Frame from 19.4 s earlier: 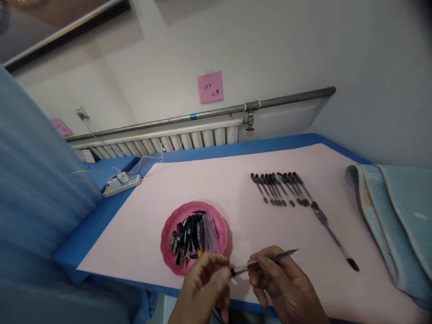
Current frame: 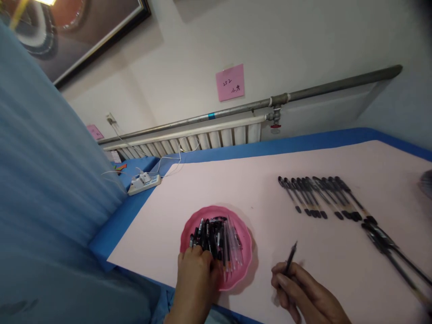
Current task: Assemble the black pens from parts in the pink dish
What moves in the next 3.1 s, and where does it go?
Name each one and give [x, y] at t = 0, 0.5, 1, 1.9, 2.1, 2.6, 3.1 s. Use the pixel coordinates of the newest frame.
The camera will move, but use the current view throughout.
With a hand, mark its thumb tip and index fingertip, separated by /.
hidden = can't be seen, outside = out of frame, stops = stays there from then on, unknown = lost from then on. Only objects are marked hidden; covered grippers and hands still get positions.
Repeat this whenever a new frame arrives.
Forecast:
black gel pen with clear barrel: [287, 268] [285, 271] [284, 271] [285, 272] [296, 275] [299, 284] [298, 280]
small black pen end cap: hidden hidden hidden hidden [231, 271] [263, 302] [266, 296]
left hand: [214, 261]/[215, 266] [213, 257]/[209, 261] [206, 263]/[213, 262] [210, 258]/[214, 260] [236, 275]/[239, 274] [271, 305]/[261, 300] [272, 302]/[263, 301]
right hand: [281, 268]/[270, 271] [280, 271]/[270, 274] [278, 273]/[270, 276] [279, 274]/[271, 277] [288, 272]/[279, 275] [293, 280]/[285, 279] [289, 273]/[286, 288]

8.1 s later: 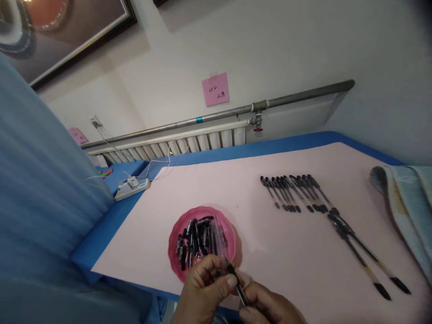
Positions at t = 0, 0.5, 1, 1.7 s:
black gel pen with clear barrel: [242, 295] [265, 268] stops
left hand: [238, 276]/[232, 274] [183, 248]/[185, 245] [192, 253]/[202, 256] [197, 251]/[202, 254]

